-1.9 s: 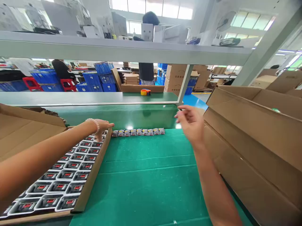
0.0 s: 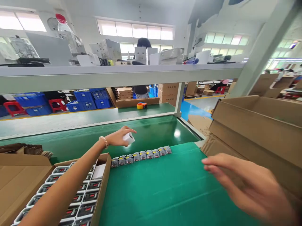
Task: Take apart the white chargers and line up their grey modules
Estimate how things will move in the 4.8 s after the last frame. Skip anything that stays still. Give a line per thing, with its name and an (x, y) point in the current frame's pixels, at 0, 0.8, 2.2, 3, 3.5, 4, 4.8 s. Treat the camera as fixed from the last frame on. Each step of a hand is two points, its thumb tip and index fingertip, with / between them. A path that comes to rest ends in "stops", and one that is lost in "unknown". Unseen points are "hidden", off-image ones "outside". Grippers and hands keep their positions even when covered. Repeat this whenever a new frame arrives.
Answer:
white charger: (128, 139) (158, 206) (161, 201) outside outside outside outside
grey circuit module: hidden hidden hidden hidden hidden (193, 205) (194, 219)
left hand: (127, 147)/(136, 136) (162, 221)/(167, 205) outside/(143, 200) outside/(148, 217) outside outside outside
right hand: (213, 174)/(205, 171) outside (164, 197)/(152, 192) outside outside (199, 204)/(200, 201) outside

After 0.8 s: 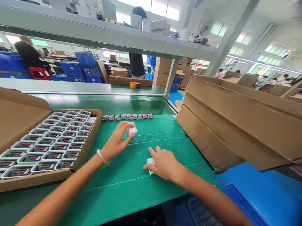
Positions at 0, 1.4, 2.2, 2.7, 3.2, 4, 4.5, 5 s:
white charger: (132, 130) (134, 128) (113, 140) (113, 156) (105, 157) (99, 152) stops
white charger: (151, 165) (131, 152) (131, 152) (131, 152) (131, 152) (131, 152) (120, 156) (125, 161)
left hand: (134, 140)/(138, 134) (128, 141)/(122, 127) (126, 144)/(124, 136) (116, 161)/(113, 149) (109, 163)/(117, 150) (127, 168)/(123, 149) (119, 155)/(118, 145) (124, 165)/(130, 149)
right hand: (143, 168)/(150, 151) (138, 132)/(130, 128) (126, 137)/(121, 138) (123, 146)/(125, 144) (160, 140)/(161, 138) (143, 152)/(141, 151) (127, 144)/(124, 143) (129, 153)/(127, 155)

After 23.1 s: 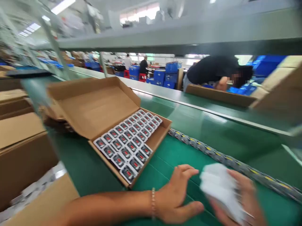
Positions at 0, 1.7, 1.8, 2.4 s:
bunch of white chargers: hidden (204, 195) (207, 207) (202, 194)
left hand: (207, 220)/(201, 172) outside/(197, 168) outside/(206, 178) (195, 205)/(211, 183)

